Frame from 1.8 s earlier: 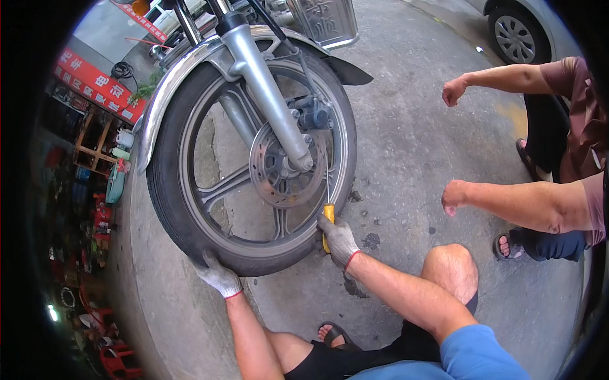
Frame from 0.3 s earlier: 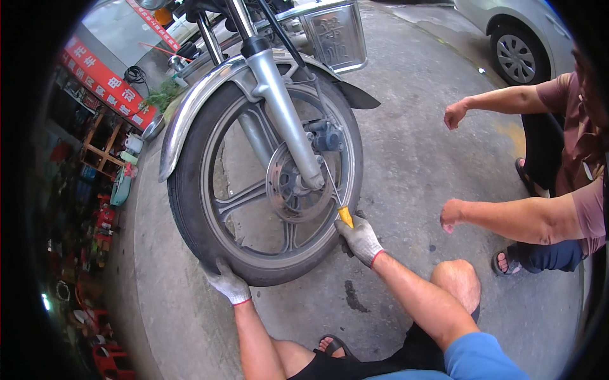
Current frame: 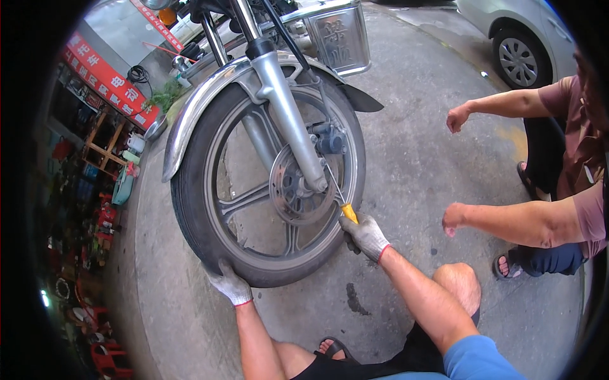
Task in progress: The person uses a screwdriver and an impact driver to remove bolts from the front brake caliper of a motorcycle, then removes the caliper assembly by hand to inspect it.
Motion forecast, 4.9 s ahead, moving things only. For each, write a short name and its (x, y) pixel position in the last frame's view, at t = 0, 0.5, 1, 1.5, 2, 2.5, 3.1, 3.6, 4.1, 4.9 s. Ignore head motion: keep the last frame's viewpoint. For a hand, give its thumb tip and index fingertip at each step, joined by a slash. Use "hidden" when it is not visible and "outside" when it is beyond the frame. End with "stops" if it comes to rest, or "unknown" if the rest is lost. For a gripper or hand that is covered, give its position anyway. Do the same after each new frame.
right hand: (341, 219)/(344, 228) (342, 215)/(345, 228) (338, 216)/(339, 222) (338, 215)/(340, 219) (337, 214)/(339, 216) (333, 214)/(336, 214) (335, 214)/(339, 215) (339, 213)/(342, 215) (337, 213)/(342, 208) (343, 212)/(343, 214)

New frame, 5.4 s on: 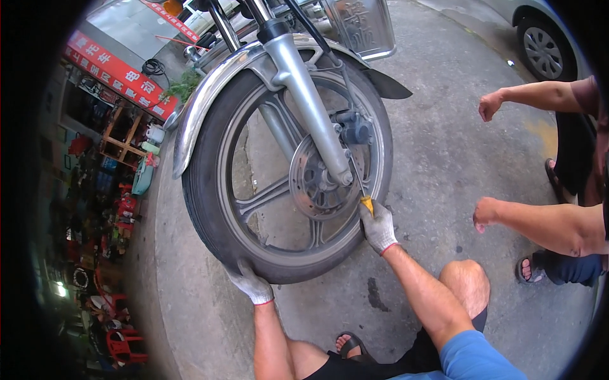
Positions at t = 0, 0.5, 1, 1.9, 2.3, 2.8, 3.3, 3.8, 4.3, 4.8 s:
yellow-handled screwdriver: (366, 201) (365, 202) (364, 201) (366, 201) (380, 202) (377, 200) (363, 200) (361, 202) (360, 203) (365, 201)
right hand: (362, 206)/(363, 202) (360, 207)/(362, 204) (359, 205)/(361, 202) (360, 204)/(363, 201) (374, 209)/(371, 210) (372, 207)/(374, 218) (359, 208)/(355, 211) (356, 208)/(356, 208) (355, 208)/(357, 206) (360, 209)/(357, 214)

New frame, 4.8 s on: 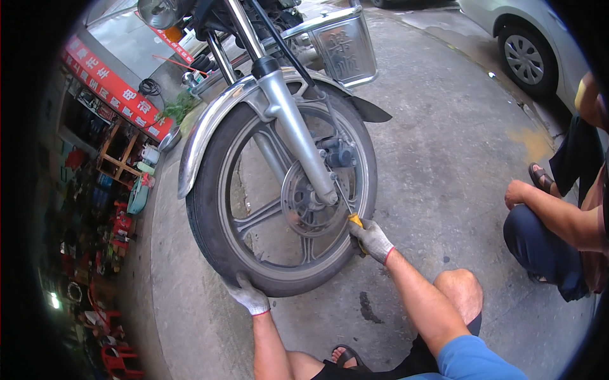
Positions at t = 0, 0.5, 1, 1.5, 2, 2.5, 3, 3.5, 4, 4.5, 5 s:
yellow-handled screwdriver: (354, 218) (347, 220) (348, 220) (348, 221) (346, 221) (346, 221) (351, 219) (355, 219) (368, 217) (365, 216) (381, 197)
right hand: (349, 226)/(347, 231) (343, 224)/(346, 224) (338, 236)/(340, 237) (337, 234)/(343, 239) (338, 231)/(341, 232) (340, 231)/(343, 229) (344, 229)/(346, 229) (344, 233)/(349, 235) (361, 230)/(366, 229) (363, 224)/(366, 224) (382, 207)/(387, 208)

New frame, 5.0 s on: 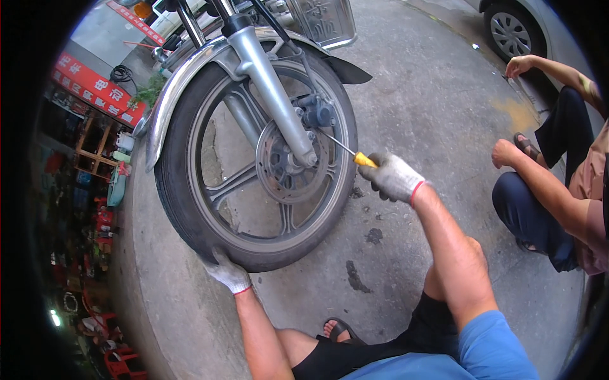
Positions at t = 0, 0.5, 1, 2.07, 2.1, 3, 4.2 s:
yellow-handled screwdriver: (360, 158) (357, 147) (356, 162) (348, 174) (348, 174) (348, 172) (351, 176)
right hand: (362, 167)/(367, 169) (362, 159)/(370, 165) (356, 176)/(363, 180) (349, 186)/(356, 185) (348, 187)/(356, 185) (350, 184)/(358, 182) (350, 193)/(352, 192)

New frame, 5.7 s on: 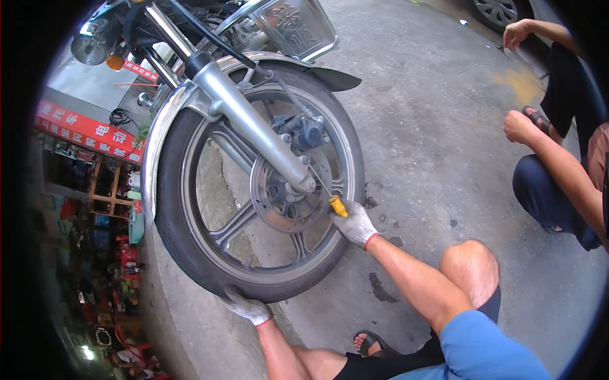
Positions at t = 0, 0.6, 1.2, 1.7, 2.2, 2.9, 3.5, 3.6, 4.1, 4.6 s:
yellow-handled screwdriver: (335, 201) (345, 187) (339, 194) (337, 195) (337, 196) (346, 189) (342, 192) (343, 193) (339, 197) (338, 199)
right hand: (330, 213)/(332, 202) (345, 208)/(348, 207) (337, 207)/(340, 200) (337, 207)/(339, 200) (336, 207)/(337, 198) (345, 206)/(346, 203) (342, 206)/(345, 201) (341, 209)/(343, 206) (337, 208)/(339, 200) (336, 210)/(338, 201)

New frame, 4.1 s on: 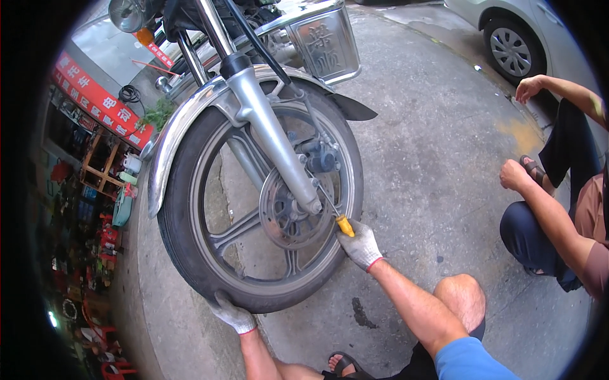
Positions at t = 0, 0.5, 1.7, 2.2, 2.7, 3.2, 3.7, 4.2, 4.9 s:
yellow-handled screwdriver: (342, 221) (341, 224) (365, 209) (365, 199) (374, 189) (356, 208) (367, 197) (379, 210) (363, 198)
left hand: (216, 291)/(205, 282) (216, 295)/(205, 285) (204, 294)/(200, 272) (205, 296)/(199, 274) (209, 293)/(201, 273) (210, 294)/(202, 273) (210, 294)/(205, 272) (218, 298)/(213, 277) (228, 304)/(222, 283)
right hand: (339, 232)/(341, 225) (337, 234)/(340, 226) (373, 226)/(371, 215) (372, 215)/(377, 200) (386, 196)/(396, 197) (362, 225)/(364, 210) (374, 211)/(377, 193) (392, 209)/(395, 216) (368, 211)/(372, 194)

